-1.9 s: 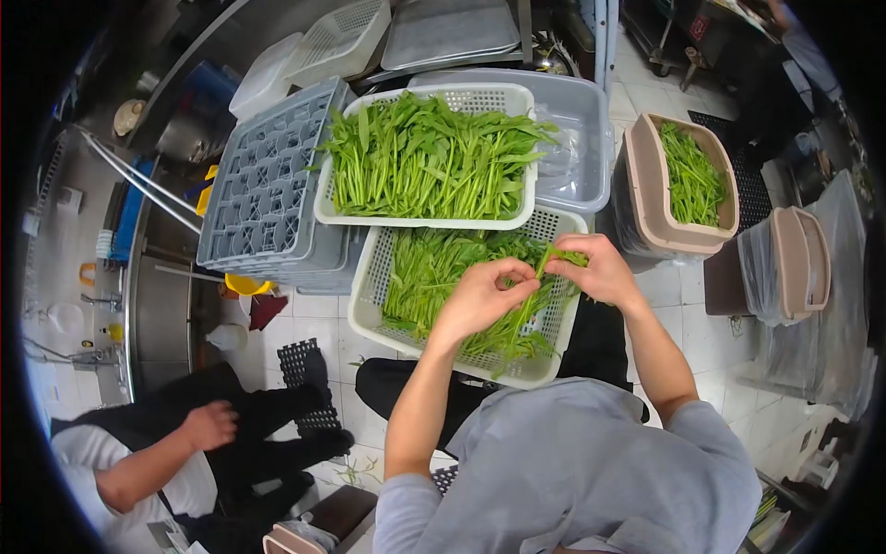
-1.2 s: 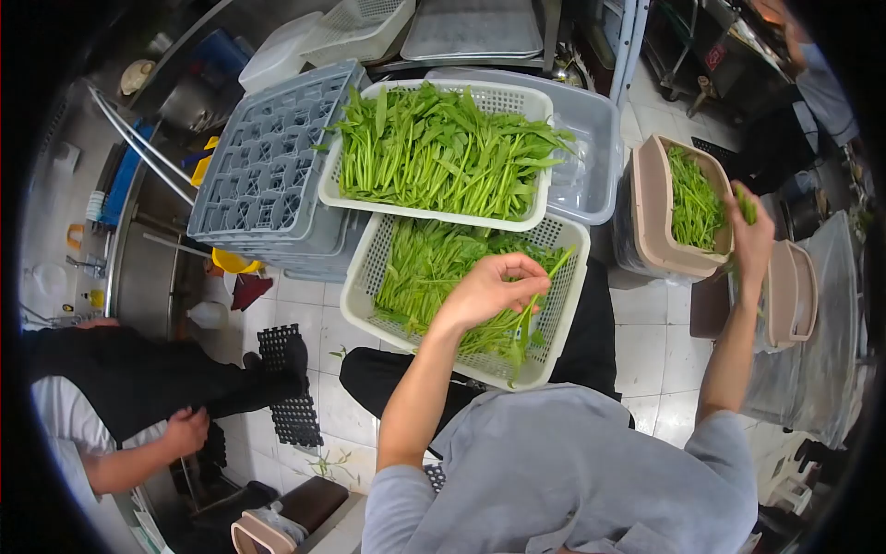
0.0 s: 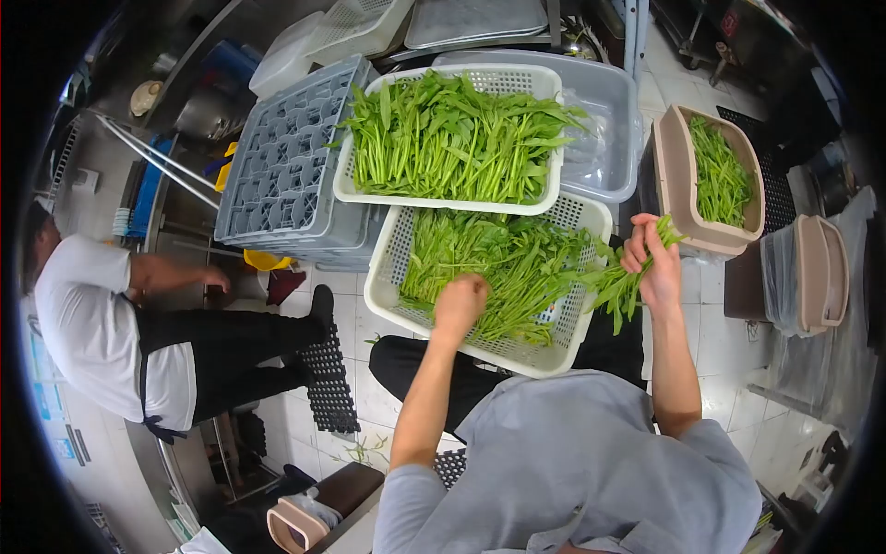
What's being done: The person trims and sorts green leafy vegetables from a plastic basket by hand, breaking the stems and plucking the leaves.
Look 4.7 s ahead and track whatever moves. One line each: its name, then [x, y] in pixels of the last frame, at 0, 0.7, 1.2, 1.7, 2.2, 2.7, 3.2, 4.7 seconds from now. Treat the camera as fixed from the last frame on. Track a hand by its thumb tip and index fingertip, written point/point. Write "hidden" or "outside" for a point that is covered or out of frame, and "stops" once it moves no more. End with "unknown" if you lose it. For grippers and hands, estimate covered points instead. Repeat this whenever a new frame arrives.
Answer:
bunch of water spinach: [627, 271] [636, 271] [595, 276] [718, 196] [692, 247] [590, 283] [749, 159] [563, 282]
water spinach stalk: [478, 284] [474, 280] [497, 283] hidden hidden hidden hidden hidden
left hand: [486, 296]/[480, 280] [447, 290]/[451, 284] [470, 291]/[475, 282] [496, 300]/[492, 292] [471, 293]/[468, 287] [486, 302]/[489, 294] [515, 300]/[509, 289] [477, 311]/[476, 306]
right hand: [655, 222]/[636, 221] [645, 227]/[632, 226] [531, 289]/[523, 272] [701, 176]/[708, 153] [660, 226]/[661, 209] [539, 317]/[511, 282] [742, 169]/[749, 143] [519, 311]/[502, 294]

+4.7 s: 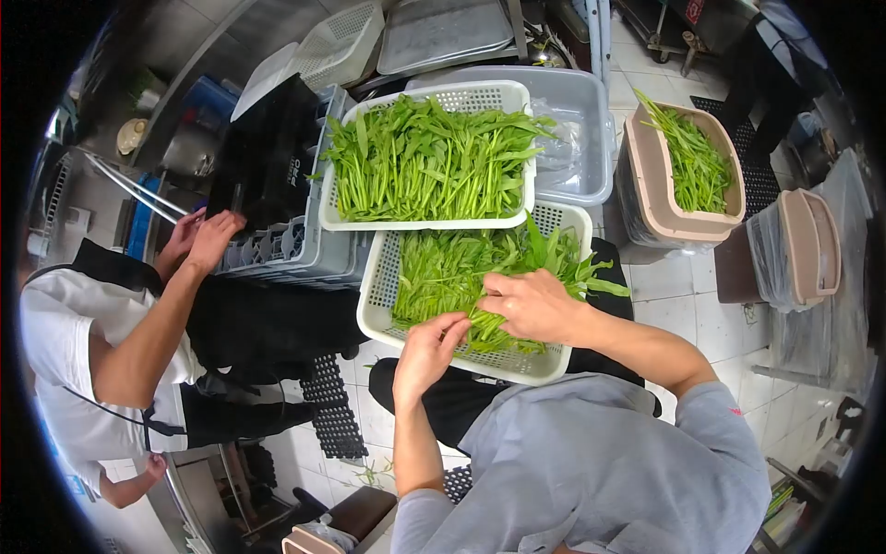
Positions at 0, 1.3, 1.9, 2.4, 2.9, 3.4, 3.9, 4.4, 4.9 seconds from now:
bunch of water spinach: [545, 288] [612, 277] [596, 265] [705, 162] [692, 148] [715, 140] [686, 192] [530, 296] [526, 298]
left hand: [465, 325]/[464, 320] [598, 189]/[604, 175] [486, 282]/[497, 267] [453, 317]/[460, 307] [430, 336]/[435, 328] [470, 313]/[470, 308] [475, 307]/[470, 304] [458, 321]/[452, 309] [470, 334]/[468, 314]
right hand: [505, 321]/[487, 306] [596, 251]/[586, 250] [590, 222]/[577, 226] [670, 121]/[679, 108] [663, 130]/[675, 131] [699, 134]/[710, 123] [662, 168]/[657, 151] [501, 314]/[478, 298] [499, 331]/[486, 311]

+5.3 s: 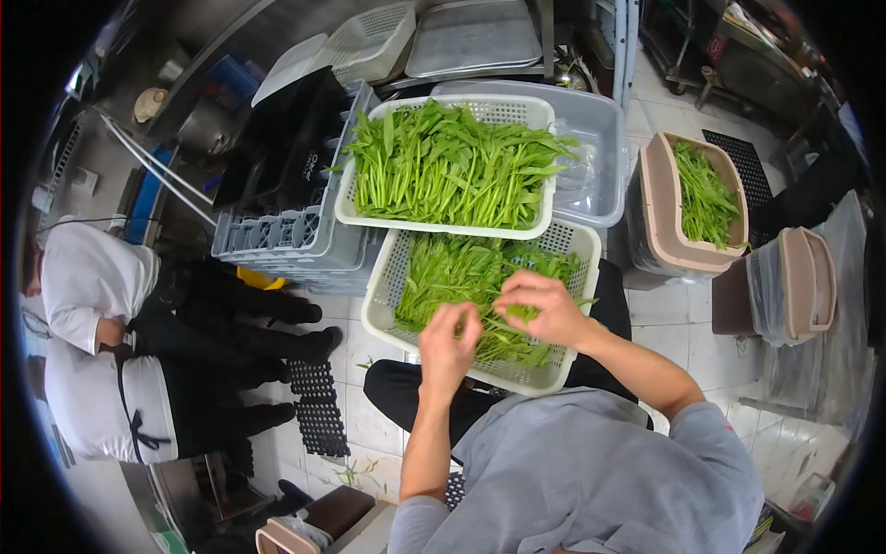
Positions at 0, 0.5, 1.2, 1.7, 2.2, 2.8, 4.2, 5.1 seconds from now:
bunch of water spinach: [533, 307] [579, 287] [610, 284] [582, 288] [571, 292] [563, 298] [611, 297] [585, 272]
left hand: [472, 314]/[469, 306] [404, 274]/[400, 260] [576, 247]/[577, 235] [504, 302]/[510, 278] [509, 282]/[506, 258] [540, 273]/[538, 260] [626, 235]/[630, 201] [489, 301]/[490, 290]
right hand: [502, 319]/[500, 302] [582, 237]/[571, 239] [615, 237]/[603, 237] [591, 232]/[579, 234] [567, 243]/[561, 245] [551, 260]/[550, 258] [603, 262]/[600, 266] [611, 226]/[598, 229]

